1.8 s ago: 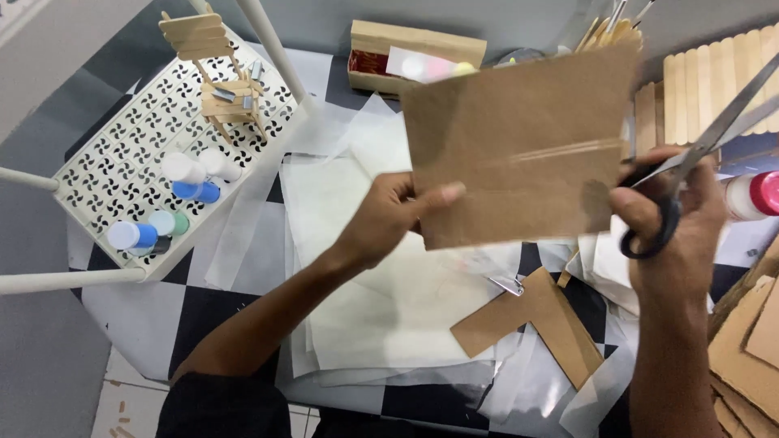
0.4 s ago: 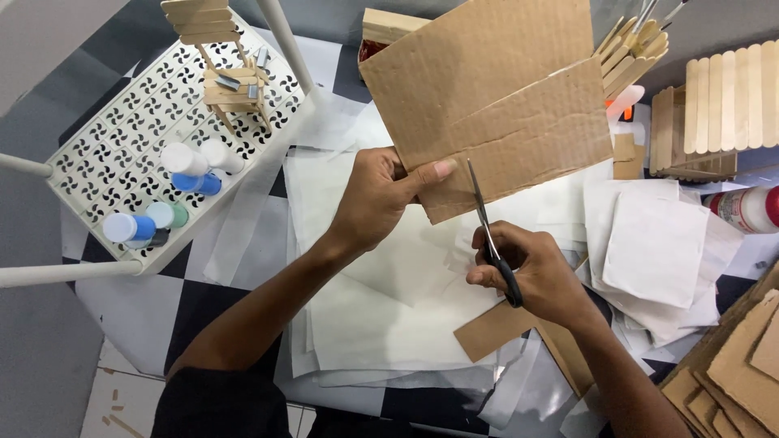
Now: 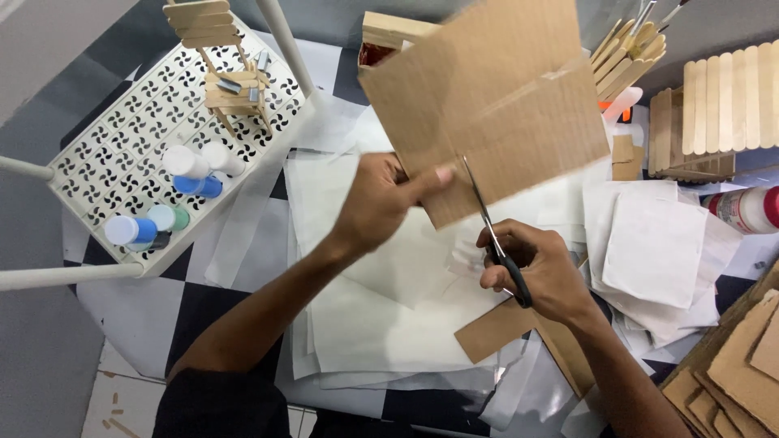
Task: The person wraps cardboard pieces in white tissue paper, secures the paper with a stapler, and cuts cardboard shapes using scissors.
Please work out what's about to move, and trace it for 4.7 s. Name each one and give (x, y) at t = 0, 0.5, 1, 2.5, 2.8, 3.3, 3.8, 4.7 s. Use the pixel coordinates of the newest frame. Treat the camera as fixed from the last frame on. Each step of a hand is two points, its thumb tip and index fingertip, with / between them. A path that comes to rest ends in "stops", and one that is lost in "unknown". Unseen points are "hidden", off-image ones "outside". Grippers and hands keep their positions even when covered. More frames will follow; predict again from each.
black-handled scissors: (493, 237) (496, 239) (506, 255) (499, 251) (586, 272) (722, 186) outside (570, 230)
large brown cardboard sheet: (477, 91) (475, 86) (491, 96) (482, 95) (489, 85) (543, 176) (660, 180) (650, 192)
small cardboard rectangle: hidden hidden hidden (527, 161) (497, 177) (497, 177) (504, 185) (412, 203)
left hand: (450, 173)/(447, 173) (457, 173)/(458, 175) (462, 182)/(463, 191) (452, 172)/(456, 170) (444, 156)/(437, 176) (465, 177)/(473, 201) (480, 181)/(462, 167) (389, 178)/(375, 190)
right hand: (476, 279)/(476, 245) (473, 282)/(481, 255) (472, 286)/(478, 253) (483, 289)/(477, 253) (548, 295)/(544, 257) (628, 211)/(658, 173) (760, 210)/(778, 179) (566, 253)/(576, 247)

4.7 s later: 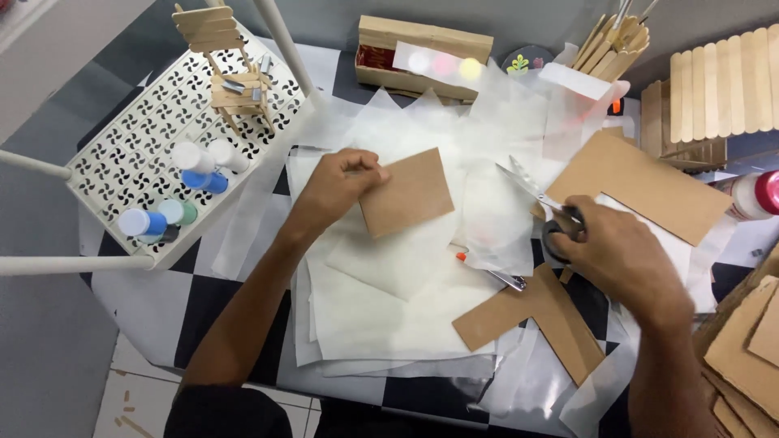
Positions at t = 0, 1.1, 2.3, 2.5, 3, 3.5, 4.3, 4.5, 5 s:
black-handled scissors: (545, 203) (497, 208) stops
small cardboard rectangle: (407, 192) (408, 180) (388, 197) (398, 176) (426, 199) (436, 261) (442, 202) (434, 202) (421, 219)
white tissue paper sheet: (402, 243) (418, 234) (444, 159) (400, 148) (407, 184) (407, 214) (422, 185) (424, 184) (411, 197)
left hand: (385, 171)/(373, 183) (373, 177)/(369, 154) (348, 175)/(354, 170) (355, 169)/(363, 165) (389, 191)/(390, 176) (379, 176)/(398, 183) (419, 218)/(412, 194) (425, 230)/(413, 202) (366, 182)/(388, 178)
right hand: (557, 239)/(567, 234) (479, 237)/(462, 227) (552, 201)/(555, 171) (539, 223)/(543, 200) (471, 228)/(480, 202) (456, 250)/(442, 235) (460, 234)/(467, 215) (453, 232)/(461, 219) (454, 241)/(464, 239)

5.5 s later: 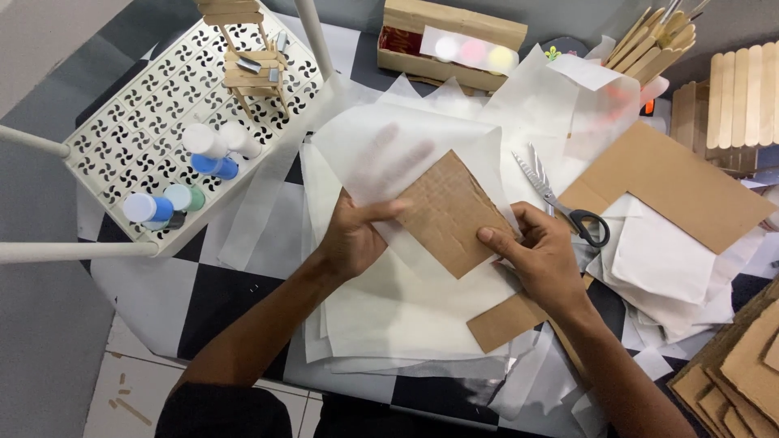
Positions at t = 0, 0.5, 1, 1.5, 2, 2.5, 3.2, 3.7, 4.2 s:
small cardboard rectangle: (453, 213) (455, 196) (486, 188) (491, 186) (529, 201) (535, 259) (563, 221) (534, 234) (505, 227)
white tissue paper sheet: (416, 176) (401, 164) (430, 162) (439, 174) (478, 203) (546, 203) (551, 252) (540, 243) (495, 251)
left hand: (400, 206)/(395, 146) (410, 193)/(389, 145) (418, 206)/(398, 145) (425, 205)/(401, 158) (422, 300)/(369, 313) (571, 245)/(547, 244) (555, 201)/(560, 186) (545, 192)/(536, 200) (530, 176)/(536, 174)
right hand: (478, 234)/(486, 227) (488, 224)/(487, 214) (517, 206)/(526, 187) (521, 203)/(535, 182) (580, 198)/(575, 177) (574, 242)/(559, 220) (617, 218)/(607, 171) (585, 209)/(590, 187) (551, 197)/(553, 179)

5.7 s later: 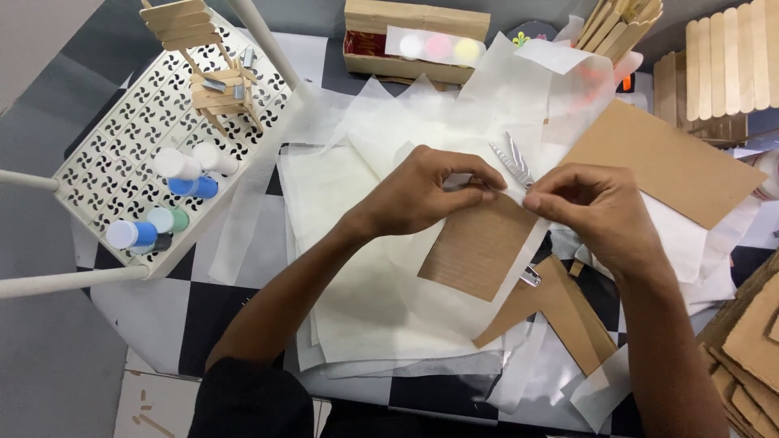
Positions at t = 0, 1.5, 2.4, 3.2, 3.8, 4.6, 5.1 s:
small cardboard rectangle: (481, 243) (563, 215) (499, 184) (464, 194) (441, 202) (454, 193) (450, 197)
white tissue paper sheet: (463, 262) (508, 215) (439, 195) (417, 198) (408, 201) stops
left hand: (488, 196)/(502, 191) (424, 140)/(420, 82) (359, 173)/(366, 165) (352, 158)/(368, 151) (379, 183)/(364, 167) (375, 174)/(360, 162) (371, 173)/(356, 161)
right hand: (524, 203)/(529, 201) (639, 210)/(643, 206) (558, 187)/(562, 186) (516, 195)/(514, 192) (481, 197)/(486, 193) (497, 188)/(496, 196) (491, 194)/(490, 203)

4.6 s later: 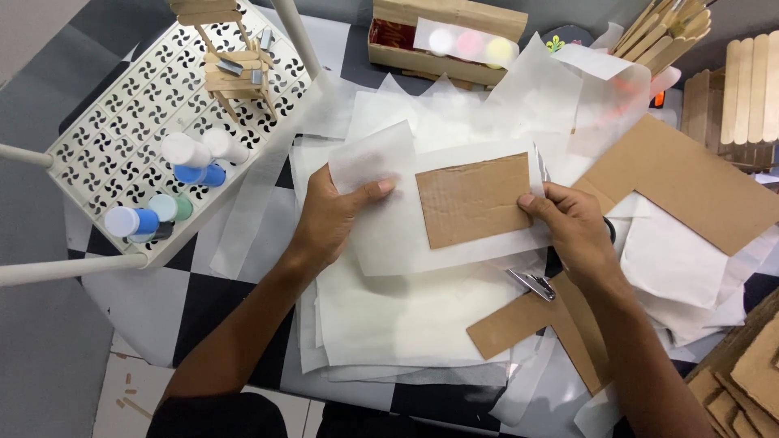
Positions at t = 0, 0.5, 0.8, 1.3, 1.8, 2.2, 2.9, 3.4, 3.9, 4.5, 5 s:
small cardboard rectangle: (475, 201) (471, 205) (471, 204) (472, 203) (475, 201) (473, 201) (478, 202) (487, 195) (485, 196) (483, 199) (492, 194)
white tissue paper sheet: (426, 207) (424, 208) (425, 208) (426, 205) (425, 205) (427, 205) (428, 206) (441, 198) (437, 196) (437, 198) (443, 195)
left hand: (399, 178)/(382, 162) (396, 177)/(378, 161) (398, 176)/(380, 163) (398, 178)/(380, 167) (400, 179)/(381, 168) (402, 179)/(385, 166) (402, 180)/(383, 167) (382, 169)/(396, 166) (372, 169)/(404, 166) (377, 179)/(412, 178) (365, 167)/(400, 162)
right hand: (521, 199)/(519, 207) (516, 205)/(513, 215) (518, 203)/(515, 211) (519, 198)/(515, 201) (525, 196)/(517, 197) (511, 201)/(512, 197) (515, 199)/(516, 199) (526, 194)/(525, 192) (523, 201)/(526, 197) (519, 205)/(522, 201) (534, 199)/(537, 194)

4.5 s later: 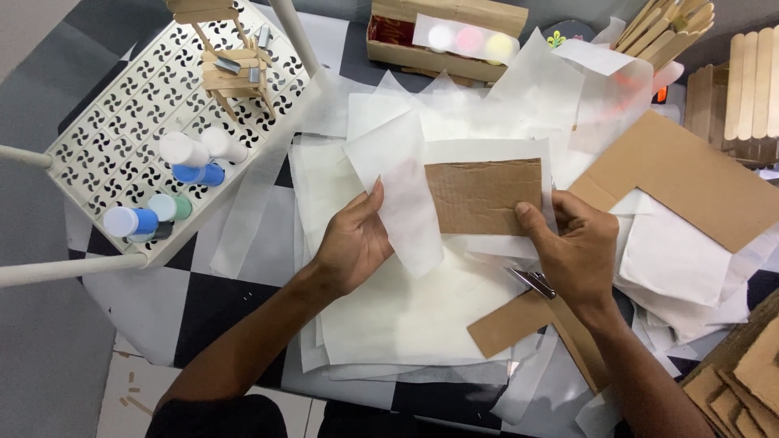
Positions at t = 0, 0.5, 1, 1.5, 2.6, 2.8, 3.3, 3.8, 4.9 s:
small cardboard rectangle: (484, 197) (493, 192) (495, 192) (495, 196) (501, 240) (505, 244) (504, 264) (506, 261) (575, 137)
white tissue paper sheet: (438, 197) (444, 194) (445, 194) (450, 196) (473, 254) (477, 257) (485, 273) (488, 271) (587, 113)
left hand: (377, 178)/(412, 177) (365, 166)/(400, 161) (365, 167)/(402, 157) (365, 165)/(390, 163) (541, 212)/(533, 213) (546, 214)/(541, 213) (553, 227)/(549, 237) (551, 220)/(562, 223) (552, 283)/(602, 241)
right hand: (521, 204)/(523, 199) (536, 197)/(539, 192) (539, 196)/(540, 192) (539, 197)/(537, 197) (547, 229)/(576, 250) (550, 239)/(554, 243) (551, 251)/(547, 249) (553, 245)/(554, 245) (653, 237)/(623, 269)

